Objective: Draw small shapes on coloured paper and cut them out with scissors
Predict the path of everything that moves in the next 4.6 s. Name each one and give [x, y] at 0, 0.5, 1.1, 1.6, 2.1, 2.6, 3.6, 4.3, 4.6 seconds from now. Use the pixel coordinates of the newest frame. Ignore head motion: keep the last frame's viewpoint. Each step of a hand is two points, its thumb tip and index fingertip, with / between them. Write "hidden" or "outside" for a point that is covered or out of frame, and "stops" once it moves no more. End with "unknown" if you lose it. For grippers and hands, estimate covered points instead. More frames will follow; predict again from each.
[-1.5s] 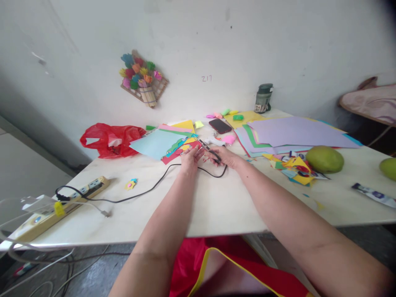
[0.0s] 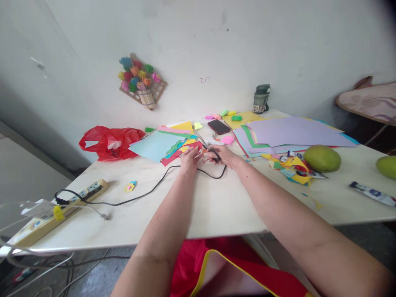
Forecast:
black-handled scissors: [207, 148] [216, 140] [212, 142] [209, 146] [210, 149] [211, 150] stops
small red paper piece: [198, 149] [205, 149] [205, 154] stops
left hand: [199, 146]/[195, 149] [205, 149]/[202, 150] [209, 151]/[205, 155] [206, 148]/[203, 152] stops
right hand: [202, 154]/[207, 154] [206, 145]/[212, 142] [207, 151]/[209, 143] [207, 153]/[212, 155] [209, 154]/[213, 157] [209, 156]/[213, 158] stops

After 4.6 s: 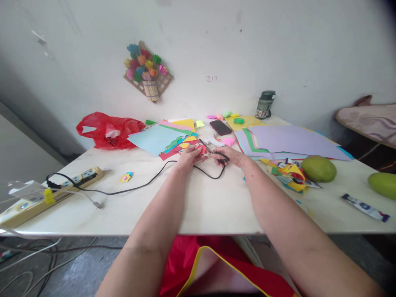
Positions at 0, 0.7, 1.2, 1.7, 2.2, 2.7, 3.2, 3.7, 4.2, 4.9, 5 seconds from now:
black-handled scissors: [211, 152] [211, 152] [211, 152] [211, 151] [210, 151] [210, 151] [211, 151] [210, 150] [215, 145] stops
right hand: [209, 156]/[213, 159] [209, 156]/[213, 159] [208, 156]/[213, 159] [207, 157]/[212, 159] [207, 156]/[211, 159] [207, 155]/[211, 159] [207, 156]/[211, 158] [208, 156]/[213, 159] [209, 156]/[213, 149] [208, 153]/[210, 145] [206, 153]/[210, 144]

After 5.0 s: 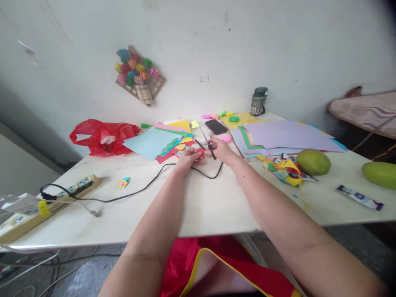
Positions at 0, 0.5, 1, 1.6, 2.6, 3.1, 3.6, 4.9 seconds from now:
black-handled scissors: [208, 144] [208, 148] [208, 153] stops
right hand: [203, 154]/[206, 145] [204, 156]/[210, 156] [207, 159]/[210, 159] [209, 161]/[211, 160] [208, 160]/[211, 160] stops

